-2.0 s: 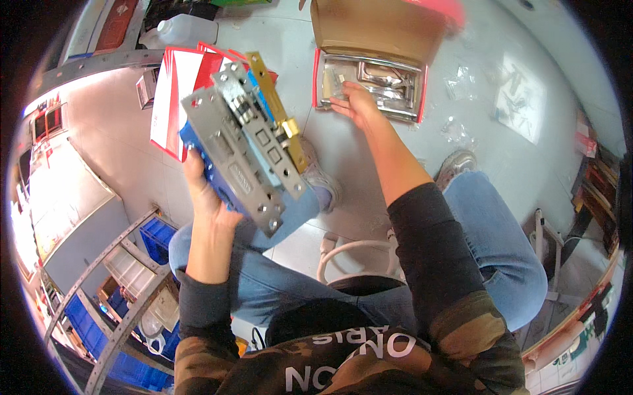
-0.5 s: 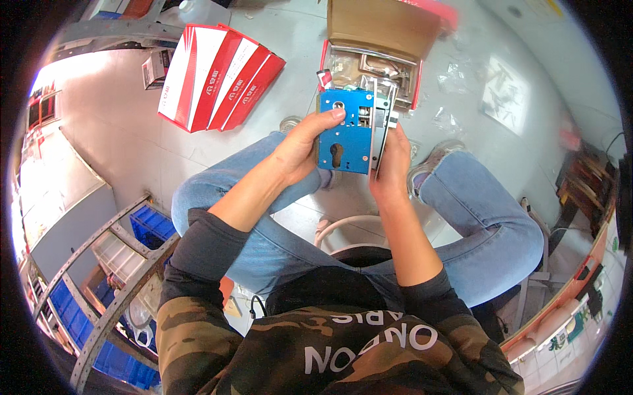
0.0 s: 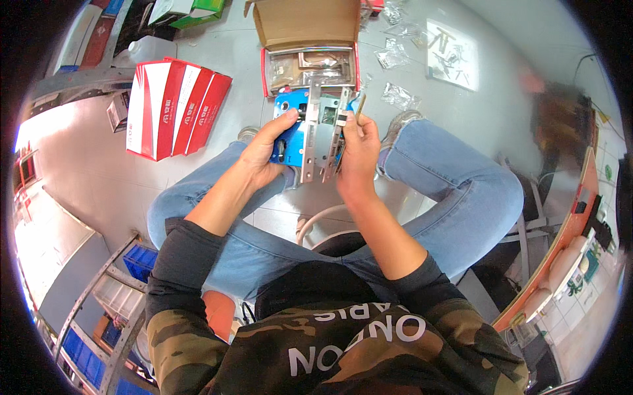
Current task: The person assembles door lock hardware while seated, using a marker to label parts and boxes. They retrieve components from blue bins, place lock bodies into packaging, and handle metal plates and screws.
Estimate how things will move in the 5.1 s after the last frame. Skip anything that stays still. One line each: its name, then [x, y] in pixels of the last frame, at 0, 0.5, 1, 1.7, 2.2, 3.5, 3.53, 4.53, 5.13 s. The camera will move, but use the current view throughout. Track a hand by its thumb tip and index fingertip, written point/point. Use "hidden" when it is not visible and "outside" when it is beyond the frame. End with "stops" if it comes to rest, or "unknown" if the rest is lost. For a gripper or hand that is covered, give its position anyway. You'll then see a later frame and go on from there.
blue lock body with brass faceplate: [348, 123] [365, 122] [377, 113] [354, 100] [300, 78] hidden hidden [292, 69] [292, 69]
bunch of blue and silver lock bodies: [309, 130] [300, 118] [311, 133] [265, 118] [183, 140] [415, 113] [414, 111] [401, 102] [401, 102]
marker pen: [266, 77] [281, 73] [298, 70] hidden hidden [313, 69] [311, 65] [339, 94] [392, 132]
left hand: [293, 111]/[309, 115] [260, 100]/[288, 101] [286, 120]/[303, 103] [216, 127]/[241, 109] [156, 156]/[174, 137] [341, 74]/[333, 61] [333, 69]/[328, 54] [333, 103]/[333, 91] [282, 3]/outside
right hand: [352, 114]/[347, 114] [374, 106]/[373, 104] [377, 104]/[384, 101] [360, 80]/[369, 75] [290, 70]/[288, 66] [422, 112]/[416, 113] [422, 106]/[417, 109] [396, 105]/[379, 103] [390, 119]/[383, 124]

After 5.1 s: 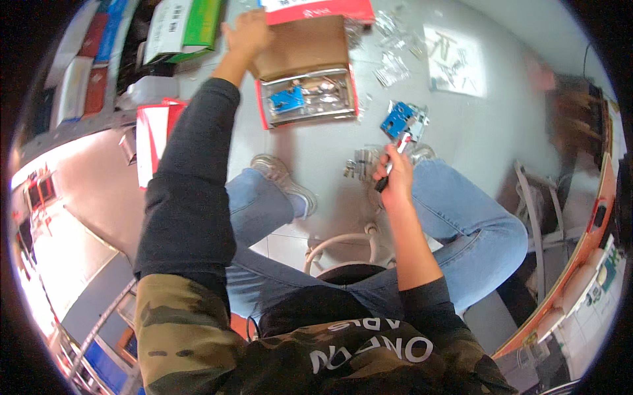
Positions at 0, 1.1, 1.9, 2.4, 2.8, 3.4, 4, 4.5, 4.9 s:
red and white lock set box: [307, 91] [309, 107] [314, 113] [315, 116] [309, 116] [307, 113] [307, 95] [307, 81] [314, 110]
marker pen: [394, 160] [367, 112] [365, 118] [371, 133] [368, 144] [368, 143] [373, 96] [370, 80] [367, 125]
left hand: [267, 32]/[261, 10] [260, 124]/[263, 124] [269, 130]/[272, 139] [271, 136]/[272, 138] [268, 135]/[274, 138] [271, 142]/[271, 136] [257, 111]/[250, 105] [260, 91]/[246, 84] [258, 113]/[269, 117]
right hand: [390, 146]/[384, 151] [355, 115]/[360, 116] [356, 122]/[364, 123] [359, 134]/[366, 134] [360, 133]/[361, 142] [359, 133]/[359, 134] [357, 100]/[365, 108] [355, 77]/[362, 83] [353, 110]/[358, 120]

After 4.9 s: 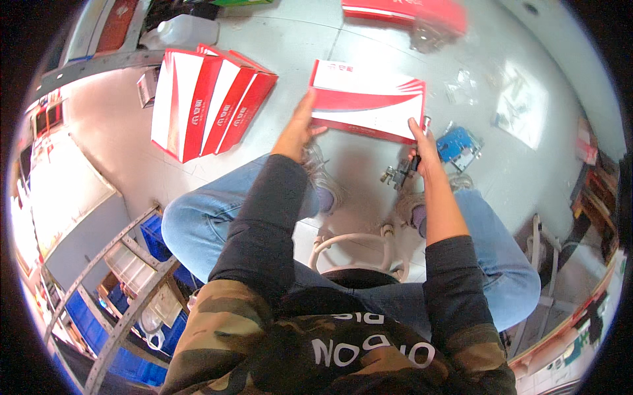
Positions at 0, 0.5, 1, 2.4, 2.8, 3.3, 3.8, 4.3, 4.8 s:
red and white lock set box: [368, 101] [387, 55] [132, 98] [186, 103] [179, 106] [179, 106] [179, 106] [190, 100] [177, 110]
marker pen: [421, 138] [483, 124] [253, 8] [237, 65] [253, 60] [242, 138] [149, 119] [169, 104] [193, 90]
left hand: [309, 87]/[316, 93] [292, 70]/[278, 52] [109, 150]/[118, 130] [170, 141]/[182, 132] [128, 162]/[122, 151] [179, 270]/[175, 243] [164, 176]/[163, 170] [191, 146]/[180, 149] [176, 154]/[164, 156]
right hand: [414, 119]/[412, 128] [471, 109]/[473, 98] [173, 29]/[210, 15] [207, 73]/[224, 67] [182, 74]/[197, 68] [145, 255]/[152, 245] [122, 167]/[129, 151] [155, 121]/[160, 111] [142, 134]/[147, 119]

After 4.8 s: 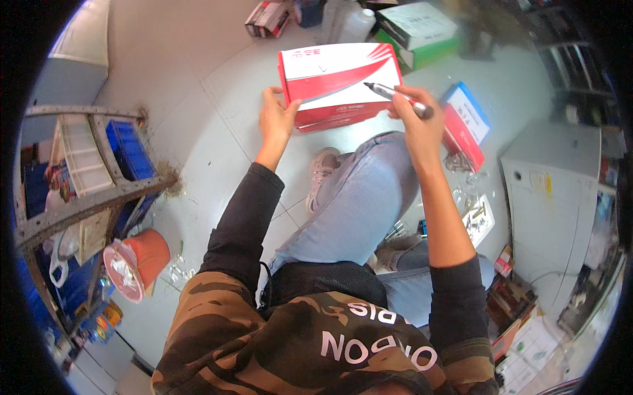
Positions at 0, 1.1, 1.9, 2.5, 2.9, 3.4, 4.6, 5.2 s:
marker pen: [398, 99] [381, 330] [483, 364] hidden hidden hidden hidden hidden
left hand: [302, 100]/[283, 88] [394, 350]/[401, 344] [467, 311]/[484, 288] [447, 152]/[448, 137] [469, 162]/[472, 159] [452, 186]/[452, 171] [464, 177]/[466, 163] [322, 79]/[316, 60]
right hand: [399, 96]/[399, 90] [393, 345]/[391, 339] [477, 351]/[475, 352] [413, 314]/[411, 302] [364, 393]/[358, 378] [428, 228]/[427, 232] [434, 231]/[441, 231] [438, 229]/[439, 225]

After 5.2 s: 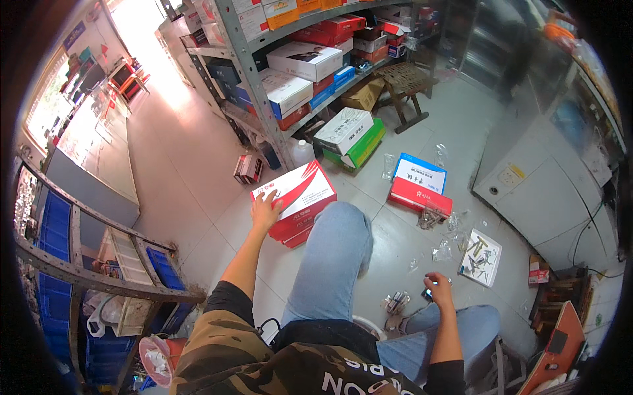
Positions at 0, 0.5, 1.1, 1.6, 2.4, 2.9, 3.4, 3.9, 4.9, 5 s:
red and white lock set box: [295, 193] [288, 195] [268, 208] stops
red and white box with wrapped handles: hidden hidden hidden [391, 25] [391, 25] [391, 25] [391, 25] [391, 25] [449, 63] [465, 83]
left hand: [283, 202]/[277, 191] [292, 208]/[288, 192] [293, 197]/[284, 184] [313, 204]/[314, 196] [400, 265]/[403, 257] [417, 199]/[421, 179] [408, 156]/[401, 143] [395, 125]/[394, 121] [394, 155]/[391, 147] [399, 160]/[392, 155]
right hand: [425, 279]/[427, 276] [422, 284]/[424, 279] [420, 294]/[422, 289] [409, 295]/[411, 290] [412, 285]/[415, 281] [431, 283]/[428, 283] [504, 136]/[499, 137] [402, 43]/[404, 46] [477, 100]/[474, 105] [498, 128]/[492, 134]

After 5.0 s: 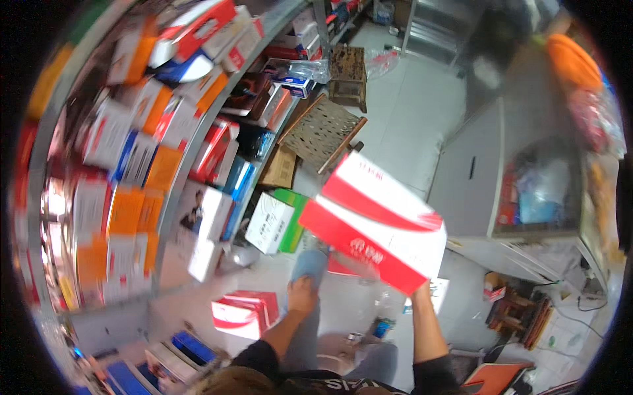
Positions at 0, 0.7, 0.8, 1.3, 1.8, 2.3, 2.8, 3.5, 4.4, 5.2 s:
red and white box with wrapped handles: [376, 222] [361, 349] [356, 345] [337, 312] [333, 313] [333, 313] [333, 313] [333, 313] [333, 313] hidden
white and red box with silver handles: hidden hidden hidden hidden [196, 26] [196, 26] [210, 23] [278, 38] outside outside
small orange and white box: hidden hidden hidden hidden [126, 58] [126, 58] [127, 60] [181, 48] hidden hidden
left hand: [314, 290]/[309, 278] [328, 327]/[330, 329] [319, 317]/[320, 321] [326, 317]/[323, 313] [281, 363]/[270, 354] [252, 341]/[246, 323] [129, 79]/[117, 62] [178, 56]/[173, 63] unknown
right hand: [421, 253]/[417, 245] [395, 360]/[393, 356] [385, 352]/[382, 348] [362, 322]/[366, 315] [410, 343]/[409, 339] [219, 30]/[255, 49] [210, 30]/[244, 32] [349, 65]/[351, 66] [454, 386]/[452, 366] outside/[399, 392]

